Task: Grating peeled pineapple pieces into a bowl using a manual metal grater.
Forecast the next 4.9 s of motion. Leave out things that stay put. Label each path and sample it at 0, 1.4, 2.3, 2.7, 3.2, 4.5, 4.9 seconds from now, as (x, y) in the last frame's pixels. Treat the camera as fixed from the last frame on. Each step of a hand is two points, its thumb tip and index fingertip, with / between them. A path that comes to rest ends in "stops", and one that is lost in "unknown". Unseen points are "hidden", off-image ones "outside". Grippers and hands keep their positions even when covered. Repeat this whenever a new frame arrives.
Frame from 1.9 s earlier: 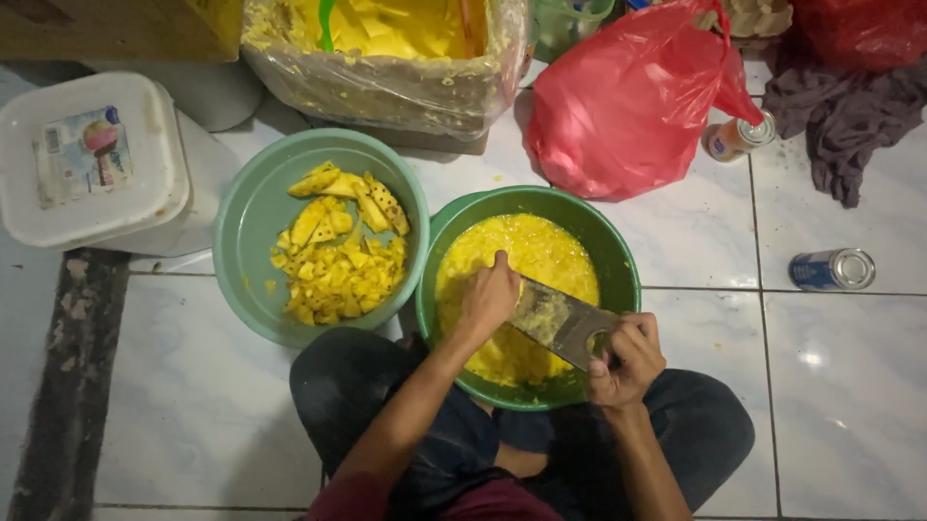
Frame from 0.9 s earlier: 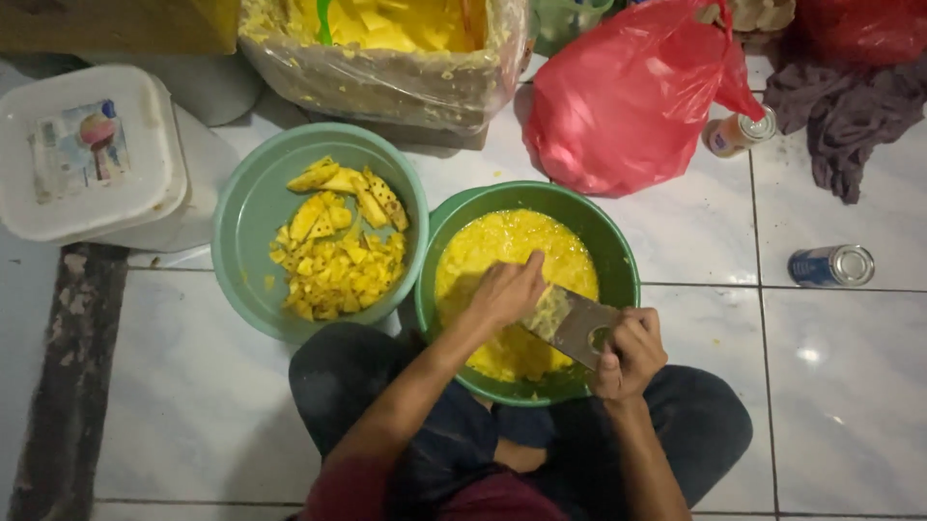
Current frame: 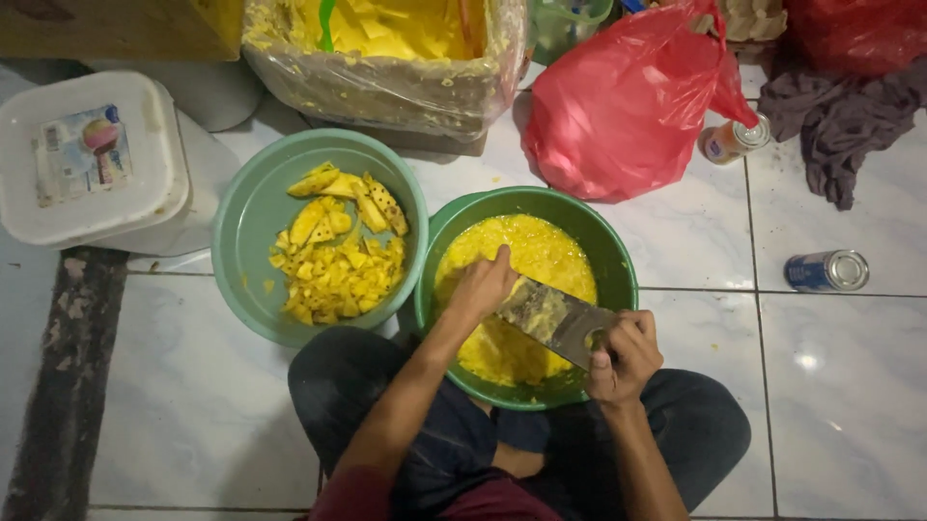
flat metal grater: (555, 321) (552, 313) (552, 317) (553, 315) (555, 313) (565, 325) (574, 325)
peeled pineapple piece: (514, 287) (513, 277) (497, 289) (528, 291) (527, 316) (548, 294) (570, 311)
left hand: (507, 269)/(504, 255) (511, 261)/(508, 252) (491, 272)/(484, 264) (504, 261)/(501, 247) (506, 264)/(502, 251) (547, 282)/(542, 271) (567, 296)/(565, 285)

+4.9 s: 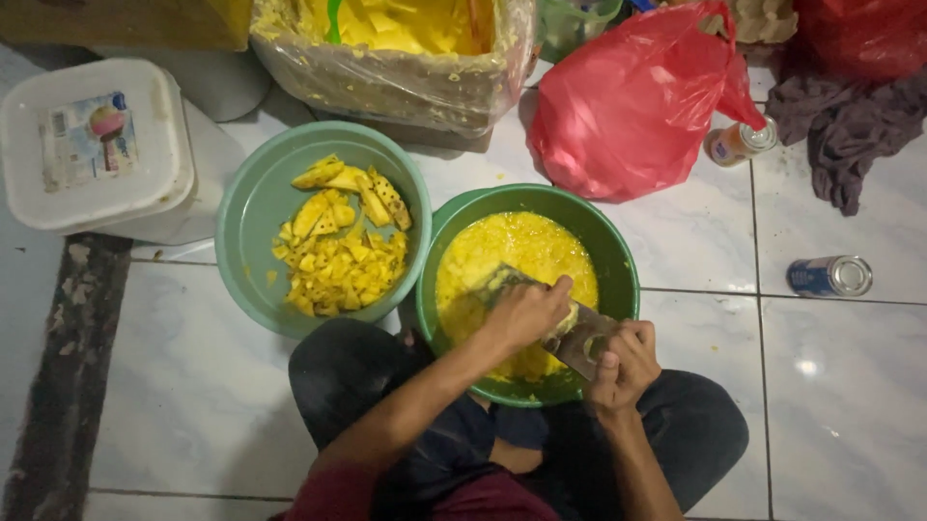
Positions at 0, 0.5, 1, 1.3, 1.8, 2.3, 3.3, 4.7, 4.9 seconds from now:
flat metal grater: (571, 330) (557, 326) (548, 321) (544, 318) (547, 316) (546, 316) (542, 318) (552, 324) (555, 323)
peeled pineapple piece: (566, 317) (520, 281) (518, 279) (508, 279) hidden hidden hidden hidden hidden
left hand: (563, 302)/(562, 291) (521, 285)/(518, 270) (522, 297)/(521, 270) (520, 290)/(505, 271) (495, 282)/(489, 281) (505, 272)/(489, 267) (500, 263)/(492, 258) (521, 288)/(514, 278) (536, 299)/(541, 300)
right hand: (607, 352)/(599, 368) (604, 348)/(594, 366) (601, 339)/(593, 364) (597, 333)/(596, 363) (597, 330)/(593, 361) (613, 332)/(595, 365) (609, 331)/(589, 361) (619, 329)/(593, 362) (618, 328)/(591, 357)

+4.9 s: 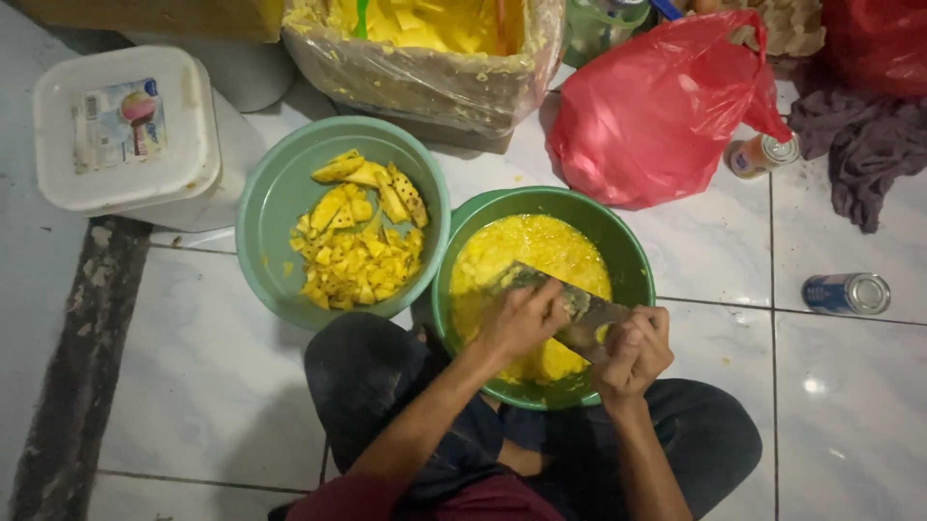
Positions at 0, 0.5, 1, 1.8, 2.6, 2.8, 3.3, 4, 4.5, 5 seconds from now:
peeled pineapple piece: hidden hidden hidden (517, 281) (537, 301) (538, 300) (555, 318) (541, 298) (566, 317) hidden
left hand: (553, 293)/(557, 294) (508, 265)/(502, 265) (541, 291)/(540, 285) (512, 254)/(507, 254) (536, 282)/(537, 283) (543, 286)/(540, 282) (552, 308)/(554, 299) (540, 276)/(532, 282) (566, 299)/(560, 301) (553, 282)/(548, 275)
right hand: (641, 325)/(609, 353) (642, 325)/(609, 355) (632, 323)/(611, 358) (633, 328)/(615, 358) (598, 390)/(620, 362) (585, 389)/(628, 358) (580, 382)/(624, 362) (578, 374)/(615, 362) (583, 367)/(608, 358) (582, 365)/(606, 360)

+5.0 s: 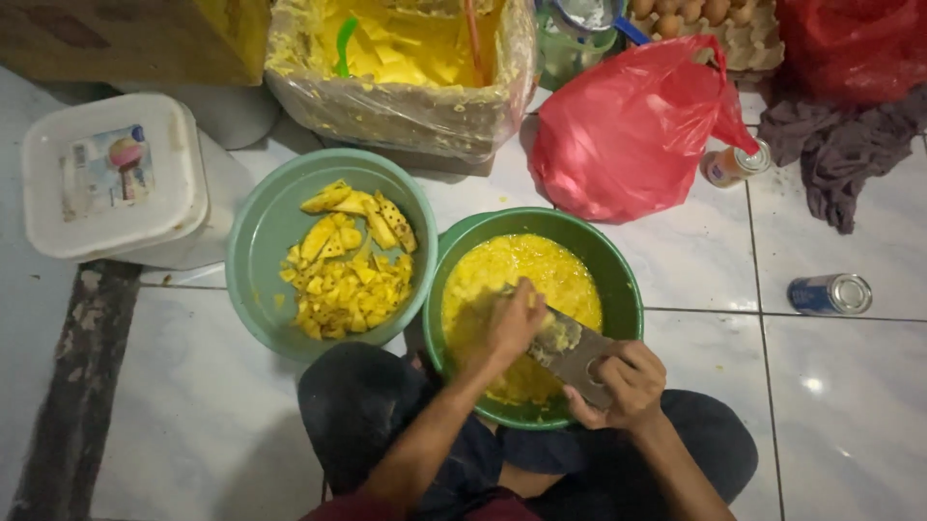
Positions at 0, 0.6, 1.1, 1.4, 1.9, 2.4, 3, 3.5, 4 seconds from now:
flat metal grater: (565, 346) (559, 343) (562, 344) (551, 334) (547, 327) (551, 334) (568, 335) (555, 333) (563, 337)
peeled pineapple piece: hidden hidden (531, 314) (427, 324) (343, 381) (328, 389) (476, 336) (504, 279) hidden
left hand: (539, 300)/(534, 293) (516, 287)/(511, 272) (522, 295)/(519, 301) (412, 310)/(416, 305) (316, 369)/(325, 370) (296, 382)/(316, 373) (468, 292)/(489, 306) (490, 249)/(495, 258) (536, 314)/(532, 296)
right hand: (569, 381)/(593, 374) (567, 377)/(591, 369) (571, 380)/(601, 378) (573, 377)/(607, 377) (575, 363)/(598, 363) (573, 374)/(602, 368) (572, 365)/(598, 363) (576, 363)/(601, 365) (586, 363)/(598, 374)

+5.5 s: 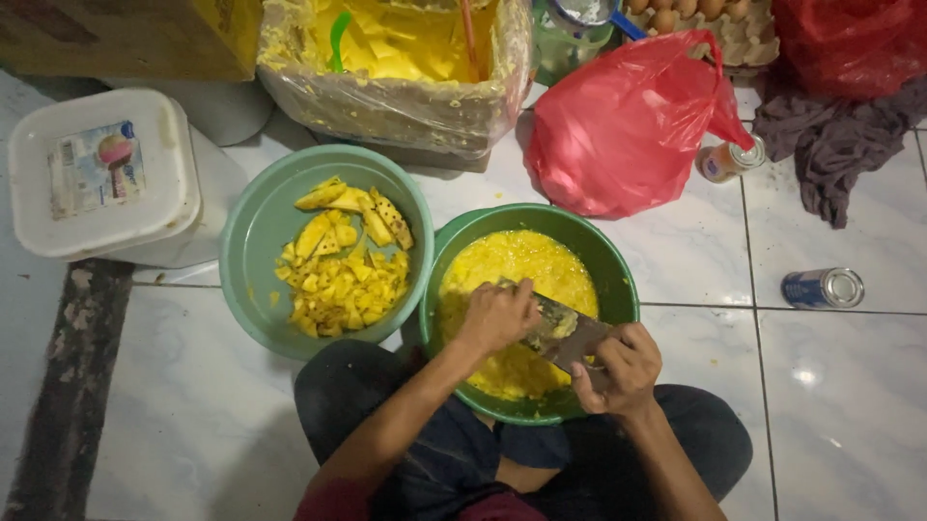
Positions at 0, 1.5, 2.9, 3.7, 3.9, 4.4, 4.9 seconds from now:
peeled pineapple piece: hidden (540, 312) (569, 325) (428, 357) (483, 322) (499, 298) (554, 322)
left hand: (531, 306)/(523, 293) (531, 297)/(526, 293) (569, 297)/(568, 284) (415, 325)/(408, 343) (472, 297)/(465, 289) (494, 275)/(482, 269) (547, 298)/(544, 286)
right hand: (574, 360)/(593, 365) (576, 363)/(589, 365) (577, 380)/(599, 374) (578, 373)/(595, 367) stops

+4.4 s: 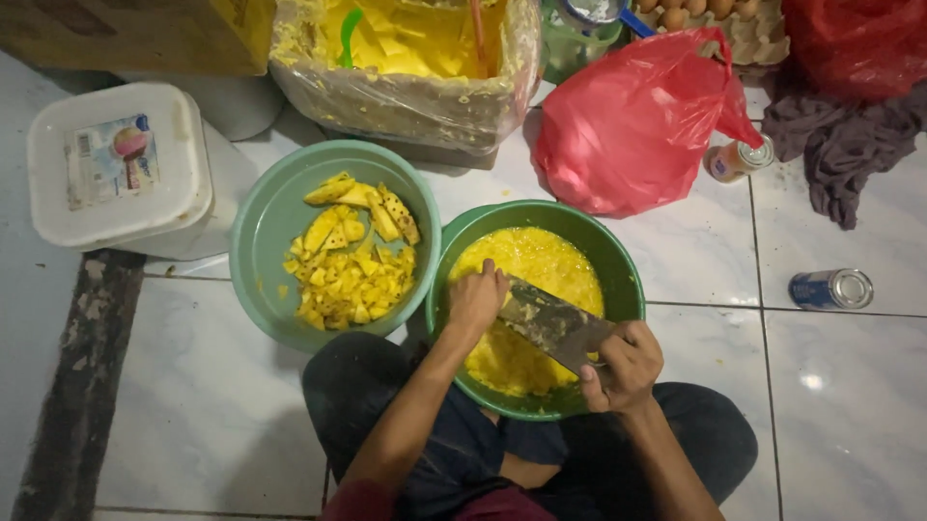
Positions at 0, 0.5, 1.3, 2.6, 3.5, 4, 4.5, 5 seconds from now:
flat metal grater: (553, 324) (568, 332) (572, 337) (559, 325) (557, 325) (570, 333) (553, 323) (567, 332)
peeled pineapple piece: (504, 297) (559, 319) (561, 318) (494, 289) (531, 305) (557, 317) (553, 313) (548, 309)
left hand: (499, 274)/(488, 268) (552, 296)/(549, 284) (550, 289)/(546, 278) (490, 269)/(478, 261) (481, 267)/(468, 261) (549, 294)/(544, 284) (473, 265)/(461, 260) (540, 291)/(537, 275)

